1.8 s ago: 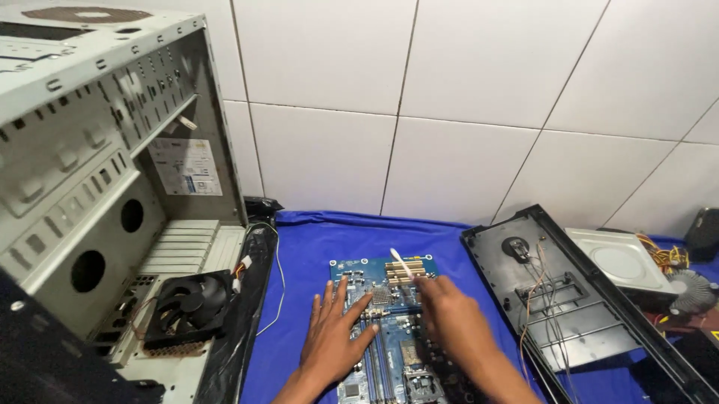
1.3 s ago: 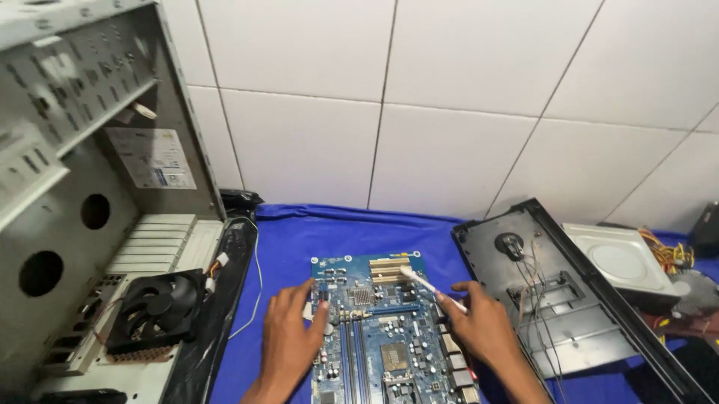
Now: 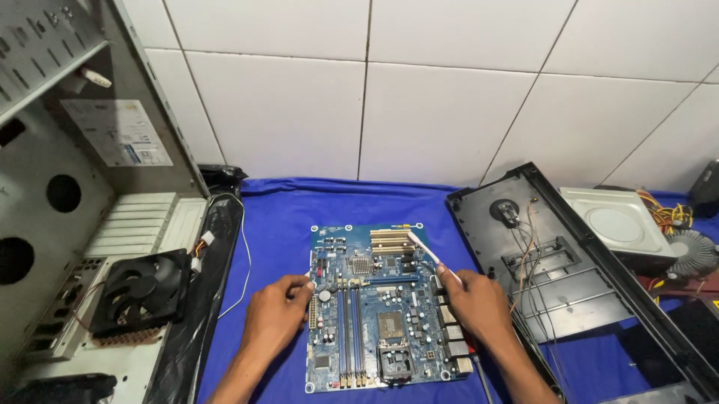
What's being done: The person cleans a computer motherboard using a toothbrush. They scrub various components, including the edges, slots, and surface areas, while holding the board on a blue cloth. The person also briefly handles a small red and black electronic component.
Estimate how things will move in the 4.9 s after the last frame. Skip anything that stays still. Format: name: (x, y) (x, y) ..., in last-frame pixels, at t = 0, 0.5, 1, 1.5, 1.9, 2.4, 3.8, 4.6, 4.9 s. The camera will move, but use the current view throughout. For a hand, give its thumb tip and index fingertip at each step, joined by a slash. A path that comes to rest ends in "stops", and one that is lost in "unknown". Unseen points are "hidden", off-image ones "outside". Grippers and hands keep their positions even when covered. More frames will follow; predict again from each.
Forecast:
white and pink toothbrush: (434, 257) (439, 255) (438, 255) (411, 279) (385, 339) (417, 311) (437, 289) (433, 310) (429, 305)
left hand: (308, 286)/(311, 282) (317, 288)/(311, 267) (316, 293)/(315, 277) (354, 326)/(354, 283) (352, 332)/(353, 283) (352, 332)/(353, 283) (391, 345)/(389, 336) (377, 345)/(377, 323) (377, 348)/(382, 316)
right hand: (442, 270)/(448, 296) (446, 267)/(463, 302) (445, 271)/(454, 284) (434, 289)/(431, 274) (395, 330)/(410, 324) (435, 301)/(451, 299) (457, 277)/(469, 284) (442, 295)/(459, 295) (441, 287)/(461, 290)

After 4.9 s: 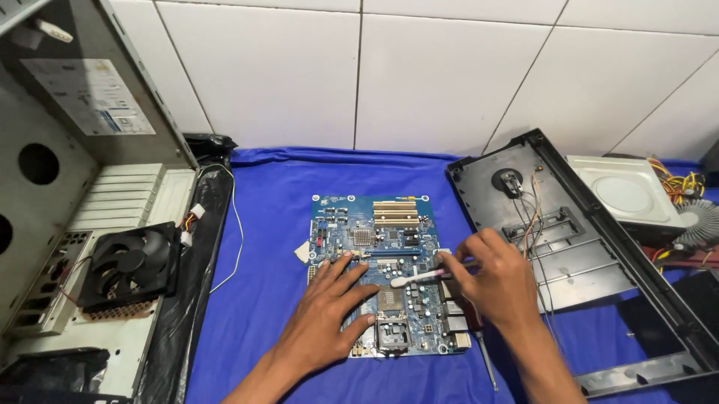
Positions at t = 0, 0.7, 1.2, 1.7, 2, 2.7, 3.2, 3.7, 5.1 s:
white and pink toothbrush: (428, 275) (419, 242) (390, 243) (393, 221) (395, 228) (402, 221) (398, 223) (389, 230) (367, 250)
left hand: (374, 317)/(379, 286) (364, 303)/(367, 267) (349, 289)/(341, 247) stops
right hand: (441, 257)/(461, 259) (452, 263)/(439, 239) (423, 253)/(410, 240) (417, 226)/(413, 216) (423, 233)/(421, 229) (423, 229)/(421, 222) (422, 236)/(419, 223) (414, 246)/(409, 232) (376, 288)/(375, 275)

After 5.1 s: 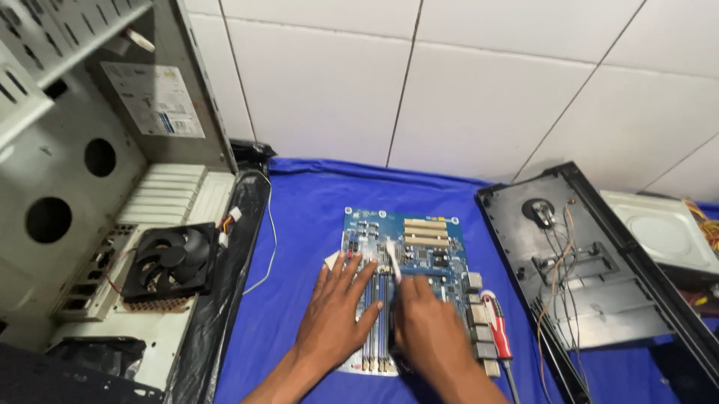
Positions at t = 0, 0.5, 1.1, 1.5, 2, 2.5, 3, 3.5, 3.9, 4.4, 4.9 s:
white and pink toothbrush: (397, 268) (393, 266) (403, 267) (425, 266) (416, 273) (400, 285) (412, 317) (411, 341) (415, 339) (413, 358) (412, 366)
left hand: (379, 303)/(374, 261) (379, 302)/(374, 261) (379, 303)/(375, 262) (380, 304)/(375, 262) (379, 305)/(372, 263) (379, 346)/(366, 263) (363, 346)/(367, 265) stops
right hand: (403, 307)/(403, 294) (395, 300)/(402, 292) (411, 302)/(415, 294) (457, 279)/(448, 269) (442, 281)/(437, 272) (435, 286)/(420, 282) (447, 310)/(433, 311) (440, 336)/(435, 338) (436, 391)/(438, 348) (453, 381)/(443, 359) (451, 393)/(440, 373)

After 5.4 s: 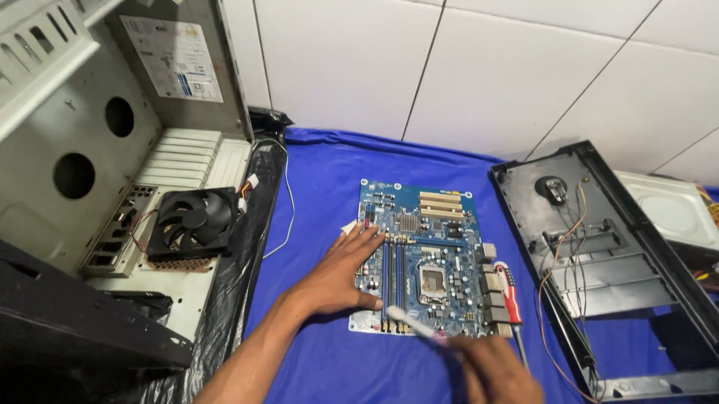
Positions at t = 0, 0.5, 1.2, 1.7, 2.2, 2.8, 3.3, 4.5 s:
white and pink toothbrush: (422, 328) (427, 282) (446, 216) (440, 226) stops
left hand: (383, 309)/(384, 233) (383, 311)/(384, 234) (383, 309)/(385, 233) (384, 308)/(384, 233) (384, 308)/(385, 233) (380, 278)/(386, 231) (359, 264)/(370, 243) (359, 265)/(372, 244)
right hand: (456, 355)/(445, 341) (465, 317)/(450, 293) (477, 234)/(471, 220) (471, 245)/(467, 231) stops

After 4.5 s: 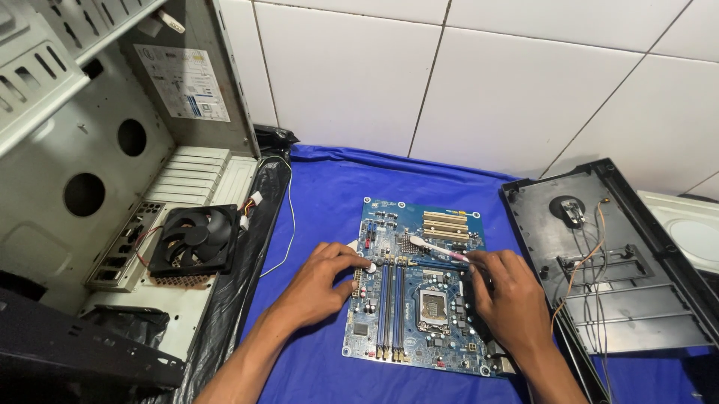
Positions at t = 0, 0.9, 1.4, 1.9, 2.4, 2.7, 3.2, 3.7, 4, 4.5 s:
left hand: (355, 285)/(370, 264) (355, 286)/(370, 264) (354, 284)/(370, 264) (396, 291)/(402, 272) (430, 301)/(423, 302) (434, 305)/(431, 278) (431, 297)/(416, 285) (424, 278)/(411, 283) (424, 286)/(413, 284) (439, 344)/(430, 348)

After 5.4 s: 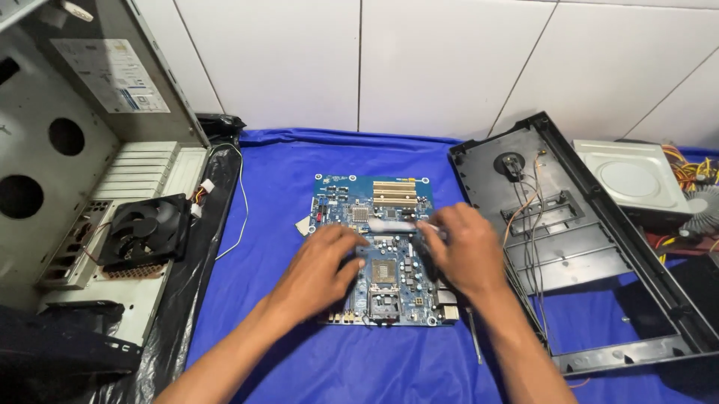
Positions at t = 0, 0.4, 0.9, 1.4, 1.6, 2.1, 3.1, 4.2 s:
white and pink toothbrush: (406, 227) (423, 259) (400, 255) (414, 254) (403, 266) (408, 263) (405, 265) (400, 227)
left hand: (360, 264)/(366, 245) (358, 256)/(364, 227) (359, 253)/(364, 225) (357, 254)/(361, 227) (358, 254)/(362, 227) (358, 254)/(363, 228) (360, 255)/(363, 228) (357, 255)/(355, 223)
right hand: (422, 228)/(433, 228) (440, 226)/(462, 236) (421, 231)/(434, 240) (432, 227)/(450, 233) (423, 236)/(434, 237) (429, 234)/(436, 233) (423, 232)/(428, 228) (424, 233)/(426, 228)

